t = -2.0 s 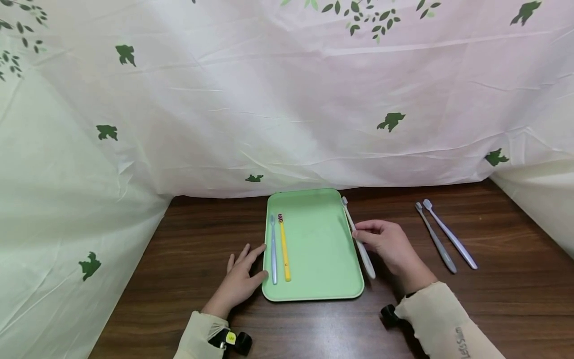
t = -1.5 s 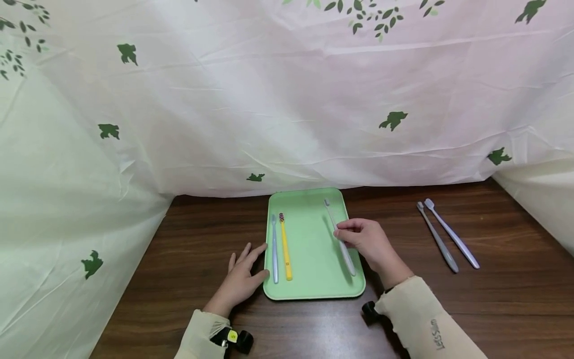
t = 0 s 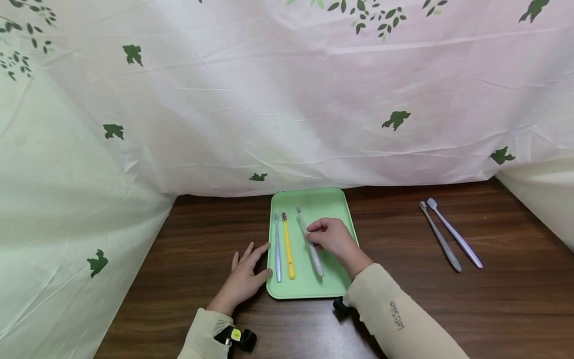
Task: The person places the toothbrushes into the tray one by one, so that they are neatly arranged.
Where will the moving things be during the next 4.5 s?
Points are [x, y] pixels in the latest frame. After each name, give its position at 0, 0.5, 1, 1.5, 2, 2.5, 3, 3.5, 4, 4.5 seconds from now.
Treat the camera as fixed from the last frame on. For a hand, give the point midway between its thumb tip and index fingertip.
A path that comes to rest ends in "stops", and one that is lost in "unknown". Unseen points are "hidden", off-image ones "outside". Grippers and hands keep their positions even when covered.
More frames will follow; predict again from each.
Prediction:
light gray toothbrush: [309, 243] [304, 244] [301, 245] stops
right hand: [311, 236] [305, 238] [302, 240] [301, 240] [302, 239] [311, 242] [328, 238] [351, 236] [371, 234] [388, 230]

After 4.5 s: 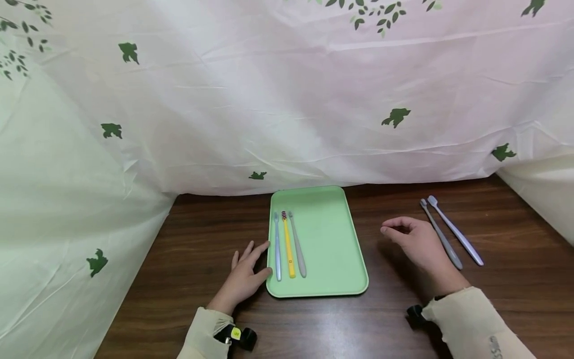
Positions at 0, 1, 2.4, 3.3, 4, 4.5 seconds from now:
dark gray toothbrush: [441, 234] [441, 234] [427, 234] [420, 233] [402, 233] [388, 233]
right hand: [388, 228] [425, 222] [435, 235] [427, 234] [408, 233] [394, 233]

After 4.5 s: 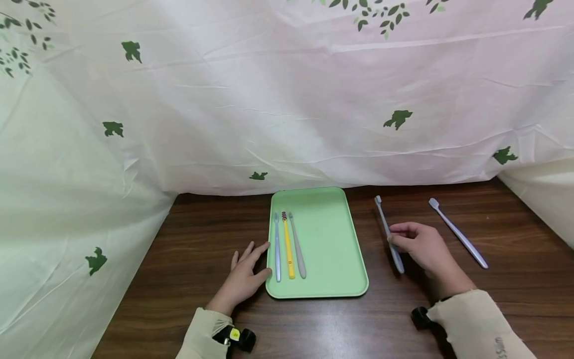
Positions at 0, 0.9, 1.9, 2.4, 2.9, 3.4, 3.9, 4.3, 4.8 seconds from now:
dark gray toothbrush: [389, 235] [356, 235] [322, 239] [304, 249] [309, 249] [307, 245] stops
right hand: [395, 235] [361, 233] [326, 238] [321, 242] [313, 249] [310, 247] [310, 245] [312, 245] [320, 248]

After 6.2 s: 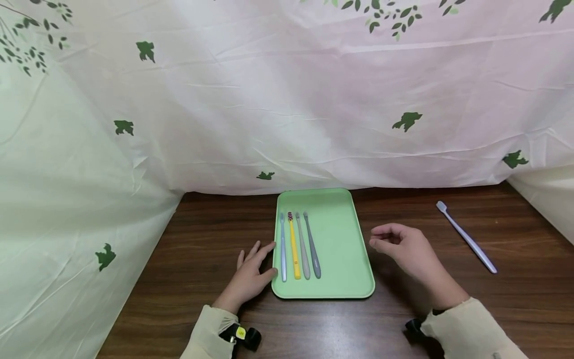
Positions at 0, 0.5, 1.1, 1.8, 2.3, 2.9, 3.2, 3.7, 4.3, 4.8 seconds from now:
lavender toothbrush: [466, 237] [466, 237] [466, 237] [466, 237] [466, 237] [470, 238] [468, 238] [460, 235] [443, 231] [424, 229]
right hand: [377, 239] [399, 231] [429, 224] [463, 225] [486, 228] [490, 241] [486, 242] [474, 241] [452, 237] [433, 234]

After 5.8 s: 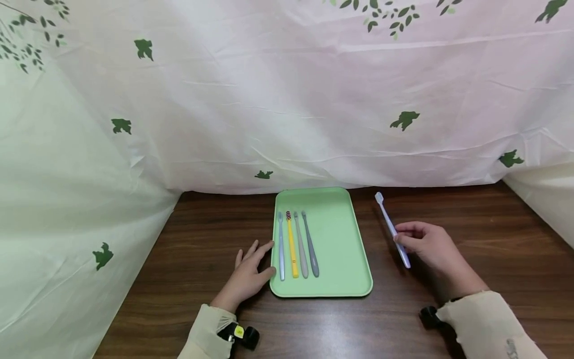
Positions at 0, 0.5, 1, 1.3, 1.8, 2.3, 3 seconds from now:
lavender toothbrush: [393, 230] [370, 233] [345, 235] [335, 235] [323, 238] stops
right hand: [400, 235] [377, 237] [352, 239] [342, 240] [330, 243] [327, 245] [326, 248]

